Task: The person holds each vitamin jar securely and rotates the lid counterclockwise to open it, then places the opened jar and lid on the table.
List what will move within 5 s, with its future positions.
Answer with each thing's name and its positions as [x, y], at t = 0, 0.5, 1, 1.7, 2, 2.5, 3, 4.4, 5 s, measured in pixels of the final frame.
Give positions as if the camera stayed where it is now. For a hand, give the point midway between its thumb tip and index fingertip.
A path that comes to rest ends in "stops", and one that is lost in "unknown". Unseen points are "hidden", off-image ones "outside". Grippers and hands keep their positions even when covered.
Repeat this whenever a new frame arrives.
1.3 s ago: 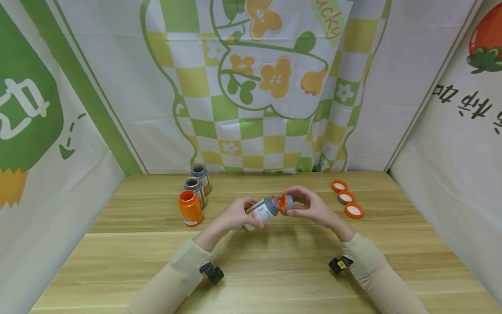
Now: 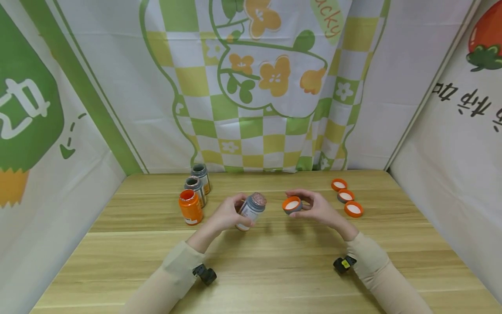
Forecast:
gray vitamin jar with white label: [251, 211] [247, 212] [243, 214] [235, 216] [231, 218] [223, 219] [216, 222] [196, 226] [190, 227]
gray and orange jar lid: [293, 206] [294, 207] [295, 209] [302, 211] [308, 215] [318, 216] [323, 218] [342, 221] [352, 221]
left hand: [247, 213] [243, 211] [239, 212] [231, 215] [226, 214] [220, 216] [211, 218] [194, 227] [188, 229]
right hand: [281, 203] [282, 204] [282, 207] [288, 211] [293, 212] [303, 215] [309, 218] [328, 220] [335, 220]

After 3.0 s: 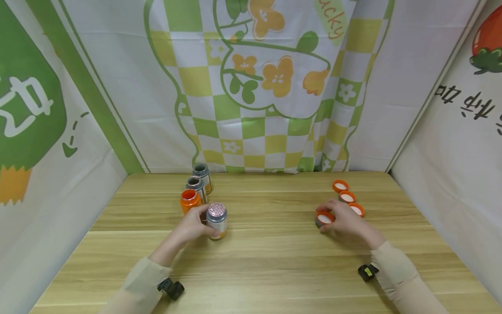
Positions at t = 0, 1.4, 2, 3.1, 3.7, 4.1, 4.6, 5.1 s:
gray vitamin jar with white label: [217, 222] [197, 226] [191, 226] [188, 226] stops
gray and orange jar lid: [325, 220] [343, 222] [353, 223] [362, 225] stops
left hand: [212, 218] [195, 226] [189, 228] [184, 230] [184, 228] [183, 227] [182, 227] [178, 231]
right hand: [311, 219] [329, 221] [337, 222] [347, 224] stops

